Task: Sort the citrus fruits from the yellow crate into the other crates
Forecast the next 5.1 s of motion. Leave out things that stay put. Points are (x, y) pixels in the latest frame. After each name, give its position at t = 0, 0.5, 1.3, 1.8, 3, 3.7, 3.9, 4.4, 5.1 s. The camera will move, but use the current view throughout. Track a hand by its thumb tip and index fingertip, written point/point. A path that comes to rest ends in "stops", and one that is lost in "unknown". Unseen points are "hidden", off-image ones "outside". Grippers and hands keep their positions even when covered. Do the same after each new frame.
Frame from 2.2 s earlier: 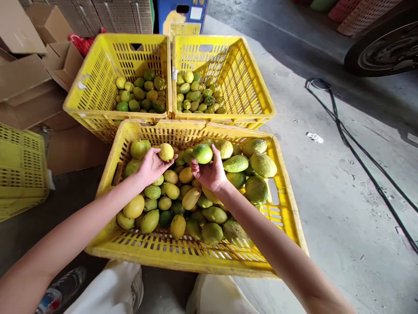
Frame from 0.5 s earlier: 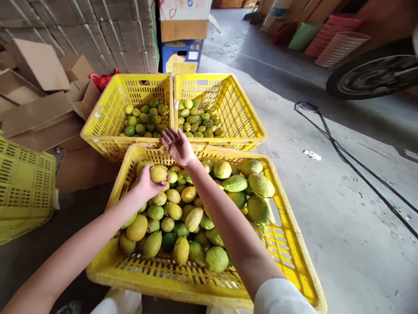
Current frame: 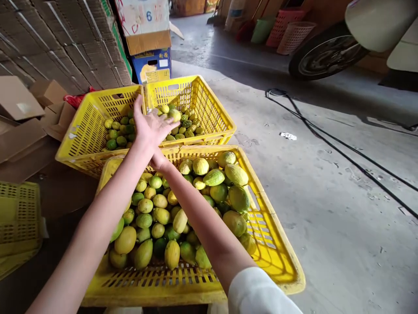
pale yellow-green lemon: hidden hidden (138, 180) (135, 169) (168, 192) (166, 146) (165, 144) (158, 154) (157, 179)
small dark green citrus: hidden hidden hidden (168, 167) (193, 188) (187, 147) (187, 144) (187, 160) (183, 174)
left hand: (142, 94)/(165, 97) (150, 178)/(144, 179) (137, 189)/(142, 175) (144, 167)/(140, 159) (165, 185)/(169, 183) (167, 132)/(182, 132) (162, 132)/(173, 130) (158, 144)/(164, 144) (156, 168)/(162, 167)

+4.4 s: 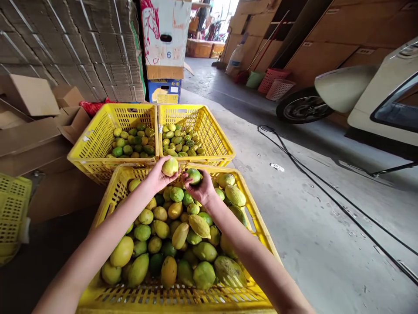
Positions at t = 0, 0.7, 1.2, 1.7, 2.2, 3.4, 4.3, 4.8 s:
pale yellow-green lemon: (170, 167) (166, 189) (164, 190) (165, 181) stops
small dark green citrus: (193, 176) (190, 188) (194, 189) (190, 181) (192, 182) (194, 181) (192, 178) (195, 181)
left hand: (169, 157)/(174, 158) (164, 179)/(171, 180) (161, 179)/(174, 181) (157, 174)/(167, 172) (154, 171)/(166, 172) (163, 174)/(169, 175) (160, 173)/(169, 169) (162, 173)/(171, 172)
right hand: (193, 167)/(189, 165) (189, 179)/(183, 178) (193, 180)/(189, 180) (195, 175)/(190, 172) (194, 172)/(191, 173) (192, 172)/(191, 172) (199, 172)/(193, 166) (192, 174)/(192, 171)

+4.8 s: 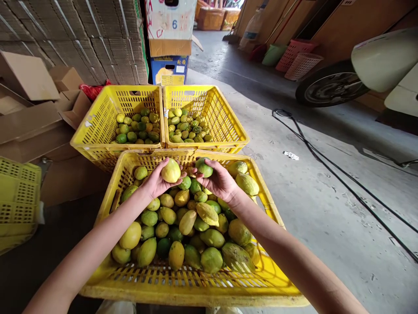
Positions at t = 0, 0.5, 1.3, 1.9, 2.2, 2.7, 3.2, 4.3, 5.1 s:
left hand: (168, 159)/(177, 159) (166, 156)/(178, 159) (163, 157)/(179, 156) (166, 157)/(174, 158) (162, 158)/(175, 154) (168, 157)/(174, 160) (161, 155)/(174, 155) (162, 159)/(174, 155) (162, 160)/(173, 156)
right hand: (202, 160)/(201, 157) (202, 159)/(199, 157) (198, 159)/(196, 160) (201, 158)/(199, 160) (206, 159)/(195, 155) (202, 159)/(202, 159) (199, 161)/(197, 159) (199, 161)/(196, 163) (204, 161)/(200, 161)

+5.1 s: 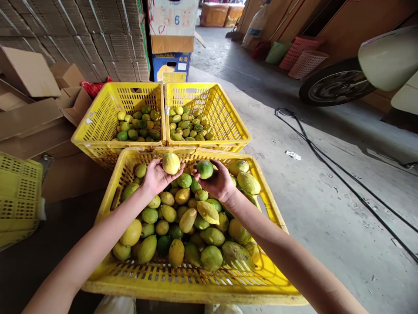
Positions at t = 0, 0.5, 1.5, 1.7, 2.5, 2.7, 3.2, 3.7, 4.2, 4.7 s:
pale yellow-green lemon: (171, 163) (167, 165) (173, 163) (167, 165) (172, 165) (168, 172) (172, 179) (157, 150) hidden hidden
small dark green citrus: (204, 169) (204, 173) (198, 167) (203, 171) (203, 167) (204, 172) (203, 136) hidden hidden hidden
left hand: (163, 158)/(174, 154) (163, 154)/(174, 156) (165, 159)/(171, 152) (166, 155)/(174, 155) (171, 157)/(176, 156) (172, 159)/(174, 161) (173, 167)/(179, 171) (146, 144)/(157, 139) (125, 132)/(141, 129) (154, 176)/(153, 169)
right hand: (205, 159)/(201, 159) (200, 160)/(200, 163) (203, 157)/(196, 154) (201, 159)/(200, 156) (202, 159)/(200, 156) (201, 157)/(198, 163) (221, 139)/(201, 135) (215, 142)/(205, 138) (213, 143)/(206, 139) (208, 143)/(200, 141)

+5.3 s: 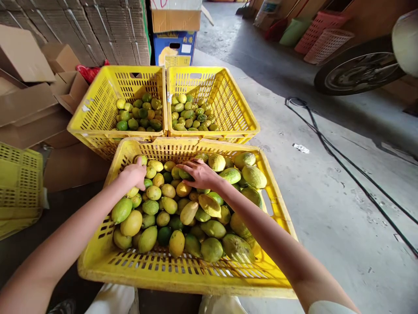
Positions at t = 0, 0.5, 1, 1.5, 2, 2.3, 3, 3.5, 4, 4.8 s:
large oval yellow-green lemon: (132, 190) (127, 168) (118, 128) (145, 140) (166, 162) (175, 172) (169, 166) (172, 160) (173, 161) (176, 163)
small pale yellow lemon: hidden hidden hidden (178, 155) (211, 167) (218, 172) (215, 177) (209, 171) (204, 171) (208, 176)
right hand: (183, 181)/(176, 167) (179, 180)/(178, 168) (151, 181)/(142, 169) (174, 154)/(175, 147) (222, 161)/(211, 158) (219, 164)/(213, 163) (215, 167)/(210, 167) (213, 166)/(207, 163) (211, 168)/(206, 162) (208, 165)/(205, 165)

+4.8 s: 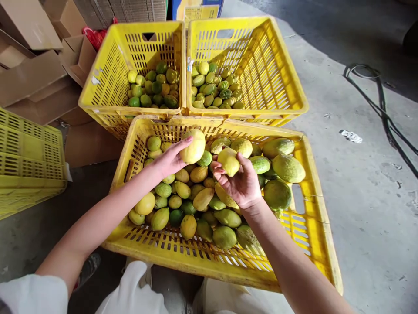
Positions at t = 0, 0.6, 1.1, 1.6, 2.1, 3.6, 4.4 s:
large oval yellow-green lemon: (192, 146) (187, 142) (182, 148) (196, 150) (183, 148) (183, 152) (180, 160)
small pale yellow lemon: (229, 162) (226, 162) (219, 164) (222, 166) (228, 165) (227, 174) (229, 166)
left hand: (189, 139)/(192, 133) (180, 132)/(188, 127) (177, 132)/(190, 132) (201, 148)/(199, 145) (177, 126)/(189, 138) (185, 137)/(188, 141) (187, 141)/(190, 148)
right hand: (232, 151)/(227, 149) (231, 152)/(231, 151) (227, 158)/(222, 150) (216, 163)/(221, 153) (229, 152)/(227, 151) (220, 154)/(218, 166) (231, 148)/(226, 155)

